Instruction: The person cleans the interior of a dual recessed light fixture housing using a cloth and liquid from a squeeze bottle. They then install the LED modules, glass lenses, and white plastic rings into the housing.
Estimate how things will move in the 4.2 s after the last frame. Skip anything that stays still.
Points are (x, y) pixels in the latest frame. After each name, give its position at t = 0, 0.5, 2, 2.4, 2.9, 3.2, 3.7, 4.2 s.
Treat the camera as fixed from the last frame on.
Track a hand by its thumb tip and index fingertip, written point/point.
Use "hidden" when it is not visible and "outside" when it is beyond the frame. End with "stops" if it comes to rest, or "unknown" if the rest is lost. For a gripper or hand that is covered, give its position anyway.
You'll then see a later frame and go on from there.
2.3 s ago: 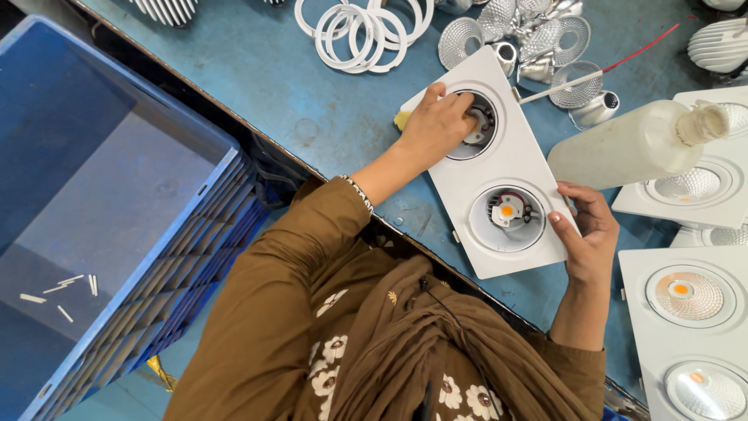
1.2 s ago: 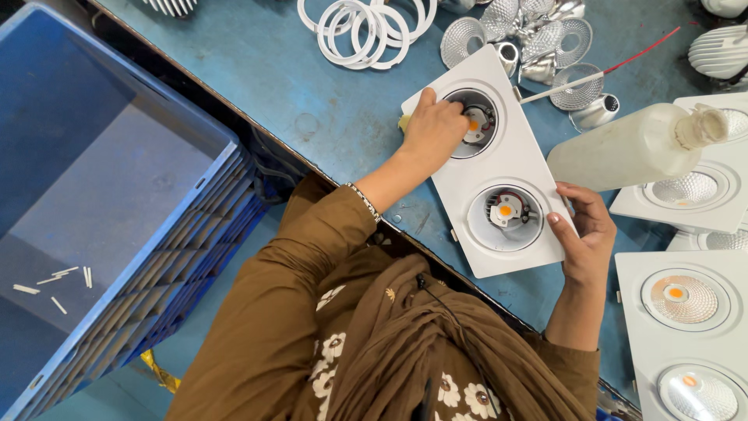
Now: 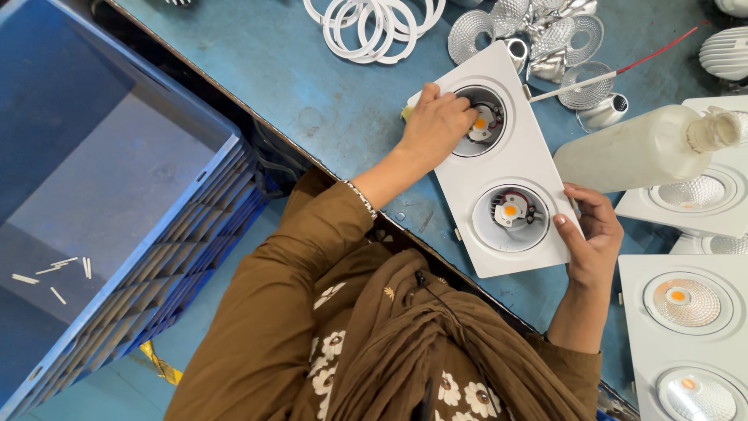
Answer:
white dual recessed light housing: (494, 161) (492, 164) (493, 173) (485, 177) (488, 171) (489, 172) (501, 173) (500, 172)
yellow cloth: (407, 113) hidden (373, 116) stops
silver faceted reflector cup: hidden hidden (450, 11) (391, 173) (501, 236) stops
left hand: (462, 118)/(466, 122) (450, 112)/(459, 110) (450, 15)/outside (382, 185)/(379, 141) (477, 267)/(525, 206) (480, 257)/(525, 213) (477, 258)/(523, 211) (481, 259)/(520, 223)
right hand: (555, 217)/(569, 191) (553, 216)/(566, 191) (549, 224)/(552, 199) (511, 197)/(513, 178) (541, 197)/(516, 192) (540, 205)/(536, 183) (537, 232)/(547, 223) (512, 249)/(516, 243)

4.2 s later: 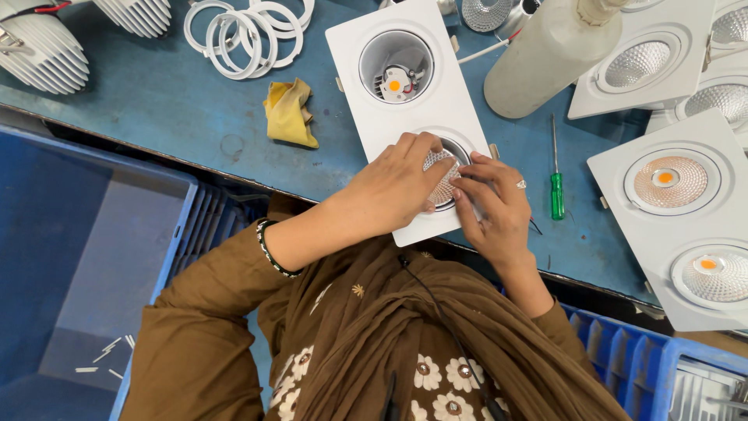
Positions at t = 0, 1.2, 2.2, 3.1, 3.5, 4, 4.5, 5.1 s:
white dual recessed light housing: (413, 119) (414, 119) (415, 119) (415, 115) (412, 115) (414, 138) (422, 132) (428, 127)
silver faceted reflector cup: hidden hidden hidden hidden hidden hidden (415, 11) (414, 64)
left hand: (431, 211)/(452, 161) (424, 204)/(452, 163) (424, 153)/(420, 88) (433, 147)/(421, 85) (441, 136)/(422, 68) outside (420, 12)/outside (400, 41)/(399, 28)
right hand: (456, 189)/(456, 182) (456, 194)/(455, 190) (439, 240)/(445, 204) (445, 221)/(437, 206) (448, 218)/(437, 199) (454, 230)/(440, 211) (443, 240)/(443, 211) (444, 268)/(447, 192)

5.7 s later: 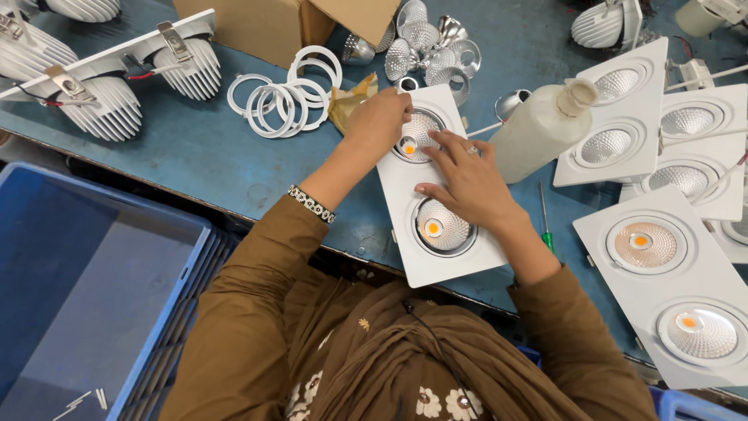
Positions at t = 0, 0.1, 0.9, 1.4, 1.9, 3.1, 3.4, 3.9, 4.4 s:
silver faceted reflector cup: (443, 223) (443, 223) (443, 223) (443, 223) (443, 223) (449, 237) (440, 224) stops
white plastic ring: (271, 110) (271, 110) (271, 110) (271, 110) (271, 110) (279, 118) (252, 106) (292, 179) (299, 174)
left hand: (407, 116)/(405, 115) (403, 116)/(401, 114) (403, 129)/(397, 102) (403, 126)/(386, 104) (401, 130)/(378, 110) (303, 140)/(289, 119) (259, 121)/(246, 110) (277, 171)/(267, 154) (309, 201)/(301, 147)
right hand: (417, 189)/(423, 147) (418, 189)/(425, 148) (420, 192)/(426, 152) (419, 190)/(418, 161) (425, 179)/(420, 156) (478, 180)/(470, 166) (469, 169)/(461, 156) (469, 165)/(461, 151) (461, 165)/(452, 166)

